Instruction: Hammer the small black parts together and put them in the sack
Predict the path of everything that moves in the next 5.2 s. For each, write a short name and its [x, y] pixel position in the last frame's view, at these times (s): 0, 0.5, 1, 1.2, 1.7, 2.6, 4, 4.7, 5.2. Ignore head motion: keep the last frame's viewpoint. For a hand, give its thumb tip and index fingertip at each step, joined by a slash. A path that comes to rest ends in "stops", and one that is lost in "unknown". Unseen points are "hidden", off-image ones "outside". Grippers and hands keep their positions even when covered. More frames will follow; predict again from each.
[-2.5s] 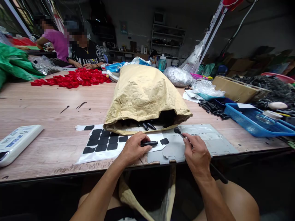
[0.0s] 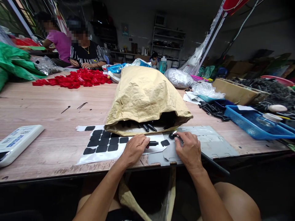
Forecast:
small hammer with black handle: [198, 153] [199, 153] [199, 153] [198, 153] [198, 153] [199, 153] [184, 161] [197, 154] [198, 154]
slim black plastic part: [150, 144] [166, 194] hidden hidden hidden hidden hidden hidden hidden
slim black plastic part: [145, 128] [145, 128] [145, 128] [145, 128] [145, 127] [148, 143] [149, 144] [150, 142] [169, 199]
left hand: [149, 137]/[146, 148] [165, 190]/[163, 194] [157, 186]/[158, 179] [166, 173]/[167, 176] [149, 129]/[148, 129] [148, 146]/[149, 141] [148, 147]/[149, 144] [147, 139]/[143, 149] [161, 190]/[162, 193]
right hand: [177, 139]/[175, 134] [178, 138]/[178, 135] [178, 139]/[178, 135] [178, 139]/[178, 135] [178, 139]/[178, 135] [183, 141]/[182, 138] [172, 147]/[165, 138] [181, 140]/[179, 136] [181, 140]/[179, 136]

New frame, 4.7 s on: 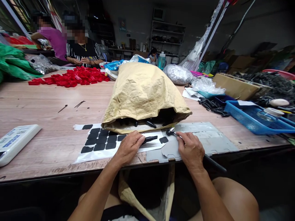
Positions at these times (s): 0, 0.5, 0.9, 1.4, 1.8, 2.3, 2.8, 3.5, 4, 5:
small hammer with black handle: [195, 150] [197, 150] [196, 150] [196, 151] [196, 150] [195, 150] [186, 157] [177, 161] [184, 160] [195, 148]
slim black plastic part: [148, 139] [166, 195] hidden hidden hidden hidden hidden hidden hidden hidden
slim black plastic part: [151, 125] [151, 125] [151, 125] [152, 125] [150, 126] [149, 143] [149, 144] [148, 143] [150, 143] [150, 143]
left hand: [145, 136]/[142, 146] [159, 187]/[161, 189] [144, 180]/[149, 170] [150, 127]/[153, 124] [148, 127]/[148, 124] [151, 146]/[150, 143] [150, 146]/[150, 143] [149, 147]/[148, 144] [149, 147]/[149, 142] [150, 147]/[150, 145]
right hand: [180, 137]/[177, 133] [180, 137]/[178, 133] [180, 138]/[178, 133] [180, 137]/[178, 133] [180, 137]/[178, 133] [180, 137]/[178, 133] [173, 143]/[167, 135] [162, 147]/[154, 138] [168, 145]/[161, 137] [179, 136]/[177, 132]

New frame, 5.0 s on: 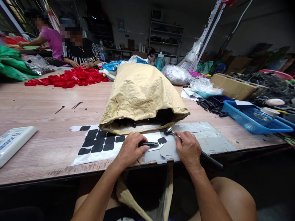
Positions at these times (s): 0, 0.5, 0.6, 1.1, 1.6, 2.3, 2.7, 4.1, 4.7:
slim black plastic part: [148, 144] [157, 191] hidden hidden hidden hidden hidden hidden hidden
left hand: [148, 148]/[148, 146] [151, 189]/[152, 191] [148, 185]/[150, 185] [158, 179]/[157, 182] [136, 124]/[131, 127] [148, 147]/[146, 144] [148, 147]/[147, 144] [143, 149]/[148, 143] [146, 146]/[148, 144]

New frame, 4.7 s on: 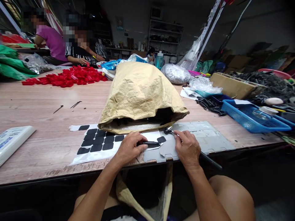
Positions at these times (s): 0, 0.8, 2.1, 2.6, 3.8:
small hammer with black handle: [192, 149] [193, 148] [192, 148] [192, 149] [180, 161]
slim black plastic part: hidden hidden [144, 136] [146, 143] [147, 144]
right hand: [177, 136]/[175, 132] [178, 136]/[175, 132] [177, 136]/[175, 132] [177, 136]/[175, 132] [166, 149]/[158, 139]

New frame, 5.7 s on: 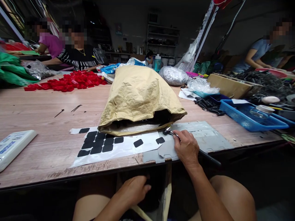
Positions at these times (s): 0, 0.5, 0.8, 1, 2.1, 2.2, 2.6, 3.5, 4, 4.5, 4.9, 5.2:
small hammer with black handle: [191, 147] [191, 147] [191, 147] [191, 147] [192, 146] [192, 148] [183, 159] [179, 161] [188, 156] [191, 149] stops
left hand: [151, 192]/[153, 185] [124, 124]/[121, 124] [130, 122]/[124, 120] [131, 125]/[131, 122] [149, 149]/[149, 144] [148, 148]/[149, 144] [148, 147]/[150, 143] [147, 147]/[150, 145] [146, 149]/[148, 145] [142, 150]/[147, 144] [148, 157]/[150, 152] [149, 185]/[151, 178]
right hand: [176, 136]/[174, 132] [176, 136]/[174, 132] [176, 136]/[174, 132] [176, 136]/[174, 132] [176, 136]/[173, 132] [177, 136]/[174, 131] [168, 146]/[162, 138] [166, 151]/[157, 141] [174, 143]/[169, 135] [176, 138]/[173, 134] stops

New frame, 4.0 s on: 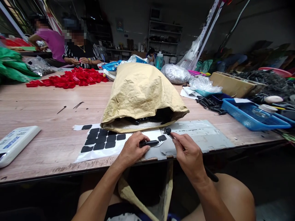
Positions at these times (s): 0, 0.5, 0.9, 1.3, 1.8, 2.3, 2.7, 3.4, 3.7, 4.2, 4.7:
small hammer with black handle: [190, 153] [193, 146] [193, 146] [193, 146] [193, 146] [193, 145] [193, 146] [190, 152] [180, 159] [185, 158] [190, 145]
slim black plastic part: hidden hidden hidden hidden hidden hidden [155, 133] [149, 143] stops
left hand: [148, 146]/[150, 142] [144, 146]/[149, 141] [150, 153]/[152, 149] [150, 181]/[152, 175] [173, 183]/[175, 182] [165, 123]/[162, 121] [153, 136]/[151, 136] [149, 146]/[151, 142] [150, 146]/[152, 142] [150, 145]/[151, 142] [147, 145]/[149, 141]
right hand: [176, 140]/[171, 133] [177, 136]/[174, 132] [177, 136]/[175, 132] [177, 136]/[174, 132] [177, 136]/[174, 132] [177, 136]/[174, 132] [177, 136]/[174, 132] [177, 138]/[172, 130] [168, 147]/[160, 138] [172, 148]/[164, 137] [176, 133]/[172, 127]

